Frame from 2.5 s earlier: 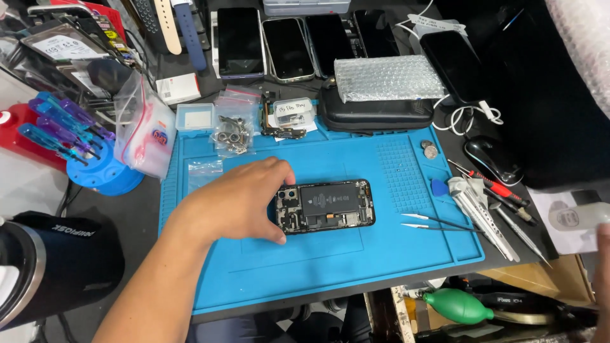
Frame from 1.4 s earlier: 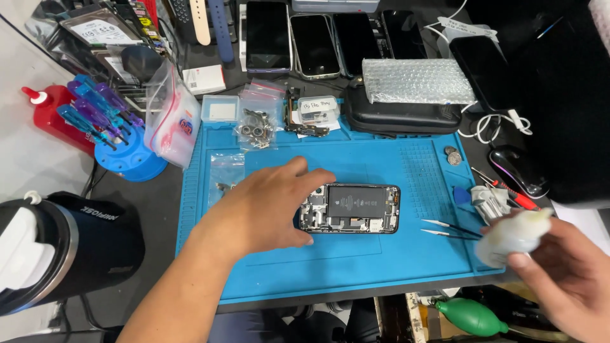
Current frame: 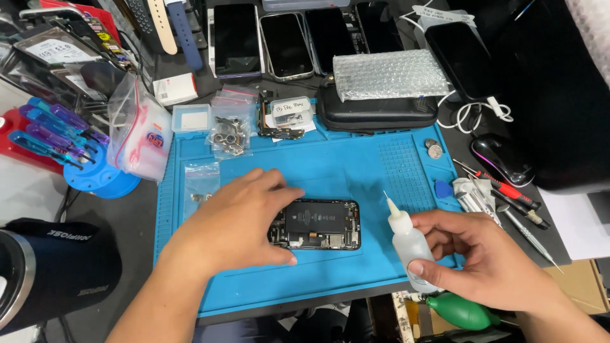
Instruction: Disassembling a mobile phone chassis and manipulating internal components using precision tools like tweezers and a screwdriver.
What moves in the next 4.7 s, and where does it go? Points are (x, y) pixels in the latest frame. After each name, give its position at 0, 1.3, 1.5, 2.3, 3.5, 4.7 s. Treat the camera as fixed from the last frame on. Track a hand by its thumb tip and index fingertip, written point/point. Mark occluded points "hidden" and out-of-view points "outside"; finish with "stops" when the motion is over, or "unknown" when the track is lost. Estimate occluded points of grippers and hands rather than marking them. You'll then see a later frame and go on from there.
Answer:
opened phone chassis: (313, 225) (333, 200) (335, 197) (337, 195) (337, 192) (332, 202)
black phone battery: (315, 217) (335, 195) (337, 192) (338, 190) (339, 188) (333, 196)
needle-tip squeeze bottle: (413, 250) (409, 252) (409, 249) (413, 235) (416, 230) (517, 237)
left hand: (292, 265)/(301, 193) (317, 242)/(298, 199) (319, 240)/(303, 194) (325, 238)/(305, 190) (323, 236)/(306, 186) (313, 245)/(298, 199)
right hand: (411, 270)/(399, 228) (399, 257)/(397, 222) (398, 249)/(398, 223) (396, 228)/(404, 214) (399, 223)/(405, 199) (525, 266)/(516, 209)

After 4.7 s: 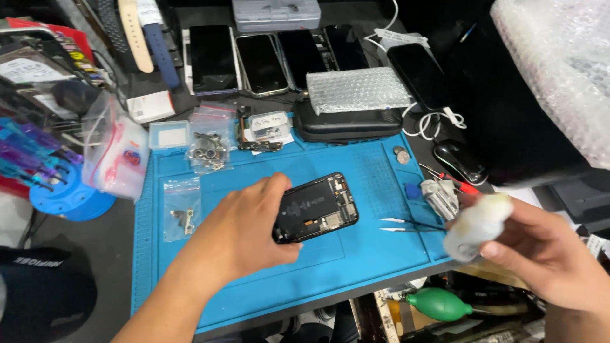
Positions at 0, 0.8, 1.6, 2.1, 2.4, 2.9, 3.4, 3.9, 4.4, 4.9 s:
opened phone chassis: (311, 210) (299, 223) (294, 226) (298, 221) (302, 210) (284, 204) (306, 218) (304, 217) (307, 220) (308, 221)
black phone battery: (312, 203) (301, 217) (297, 217) (303, 215) (308, 204) (293, 207) (302, 225) (300, 225) (305, 229) (304, 229)
needle-tip squeeze bottle: (476, 229) (535, 212) stops
thin metal pry tool: hidden (477, 210) hidden hidden (468, 178) (425, 190) (405, 229) (389, 232) (359, 221) (355, 221)
left hand: (295, 252)/(279, 208) (283, 260)/(280, 207) (256, 266)/(253, 220) (249, 254)/(273, 196) (263, 231)/(281, 174) (245, 163)/(262, 151) (338, 175)/(338, 178) (283, 265)/(254, 193) (284, 258)/(269, 197) (284, 259)/(269, 198)
right hand: (484, 254)/(473, 204) (568, 231)/(593, 233) (477, 223)/(463, 202) (473, 215)/(474, 211) (487, 197)/(491, 201) (423, 208)/(420, 211) (394, 244)/(394, 246) (377, 235)/(382, 239) (354, 229)/(350, 233) (349, 230)/(352, 234)

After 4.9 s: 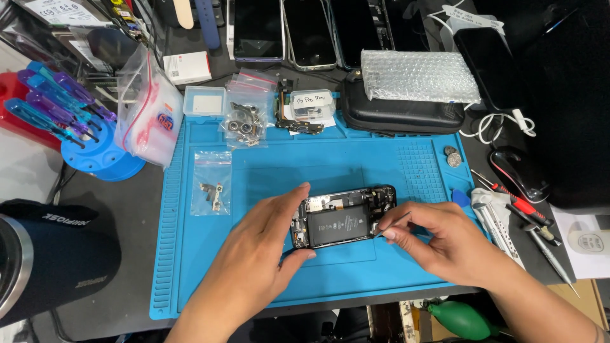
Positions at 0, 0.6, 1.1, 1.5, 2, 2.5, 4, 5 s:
black phone battery: (338, 226) (339, 225) (338, 223) (338, 223) (338, 223) (337, 225) (339, 232) (473, 199)
thin metal pry tool: (396, 225) (391, 224) (376, 243) (377, 248) (385, 254) (395, 278) (392, 286) (605, 207)
left hand: (312, 254)/(306, 187) (313, 253)/(307, 187) (313, 252)/(310, 193) (313, 253)/(312, 197) (311, 254)/(312, 204) (311, 255)/(312, 201) (312, 256)/(306, 200) (310, 255)/(311, 205)
right hand: (389, 235)/(390, 239) (388, 232)/(390, 240) (389, 260)/(382, 254) (386, 262)/(380, 254) (390, 262)/(382, 252) (383, 261)/(381, 257) (399, 283)/(376, 264) (579, 209)/(582, 208)

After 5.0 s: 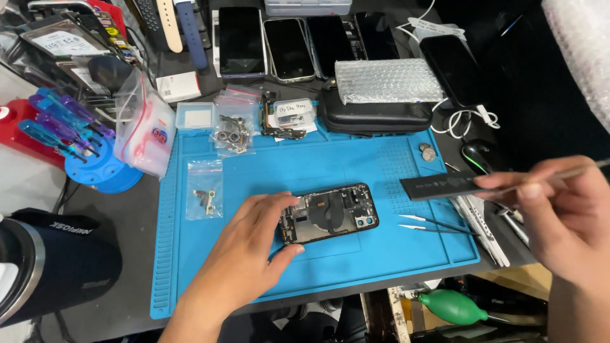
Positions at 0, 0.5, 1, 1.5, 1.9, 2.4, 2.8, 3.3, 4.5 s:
black phone battery: (441, 186) (344, 160) (278, 176) (287, 164) stops
thin metal pry tool: (543, 179) (401, 128) (327, 137) (386, 131) (509, 224) (505, 235) stops
white cleaning wipe: (469, 205) (469, 205) (469, 205) (469, 205) (469, 205) (458, 192) (460, 188) (522, 165) (293, 232)
left hand: (297, 249)/(296, 202) (298, 253)/(297, 206) (302, 255)/(278, 244) (299, 253)/(279, 244) (296, 253)/(291, 203) (297, 256)/(286, 188) stops
right hand: (529, 186)/(532, 184) (389, 138)/(387, 140) (317, 144)/(317, 149) (369, 156)/(368, 159) (524, 247)/(521, 240) (463, 183)/(465, 183) (457, 186)/(455, 193) (571, 149)/(565, 152) (299, 290)/(288, 230)

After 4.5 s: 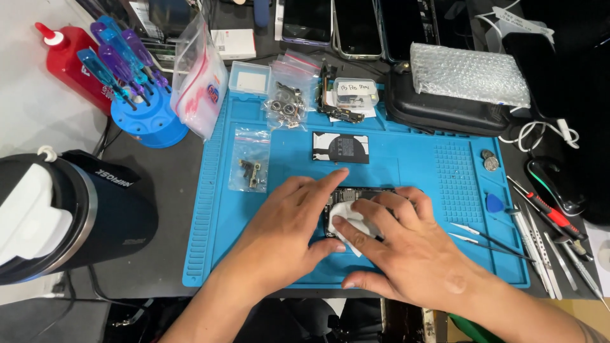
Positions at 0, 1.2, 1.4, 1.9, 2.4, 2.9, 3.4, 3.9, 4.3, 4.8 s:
white cleaning wipe: (351, 224) (369, 217) (369, 217) (355, 214) (359, 212) (446, 224) (357, 221) (359, 217) (433, 235) (386, 235)
right hand: (343, 285)/(338, 220) (369, 274)/(344, 223) (377, 273)/(357, 231) (367, 271)/(340, 228) (371, 233)/(358, 227) (460, 231)/(470, 232) (368, 219)/(353, 216) (370, 215)/(351, 211) (445, 246)/(427, 239) (402, 238)/(377, 225)

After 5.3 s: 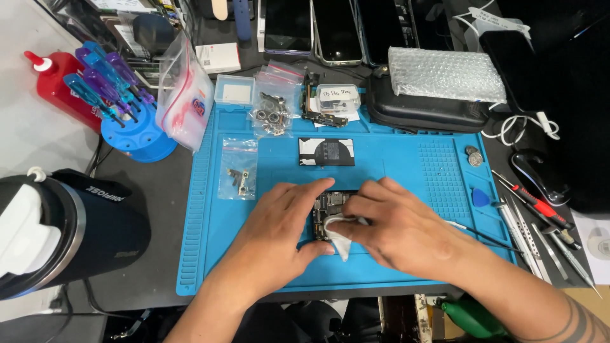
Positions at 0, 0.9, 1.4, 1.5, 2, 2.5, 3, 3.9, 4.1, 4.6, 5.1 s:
opened phone chassis: (360, 215) (368, 216) (371, 217) (368, 218) (341, 203) (341, 233) (345, 221) stops
white cleaning wipe: (338, 234) (571, 192) (577, 211) stops
silver precision screwdriver: (519, 241) (519, 241) (519, 241) (519, 241) (519, 241) (519, 241) (511, 227) (456, 237) (463, 231) (437, 242) (457, 211)
left hand: (330, 253)/(329, 181) (332, 252)/(336, 187) (332, 248)/(342, 186) (333, 247)/(342, 183) (318, 207)/(333, 199) (343, 194)/(339, 212) (319, 265)/(329, 185) (312, 260)/(325, 193) (316, 258)/(331, 197) (314, 258)/(328, 196) (314, 258)/(330, 204)
right hand: (348, 232)/(331, 226) (589, 215)/(578, 198) (430, 210)/(412, 189) (411, 200)/(389, 190) (376, 233)/(363, 231) (558, 241)/(558, 235) (514, 232)/(509, 229) (445, 256)/(459, 218) (458, 245)/(484, 214) (430, 248)/(455, 233) (451, 227)/(433, 185)

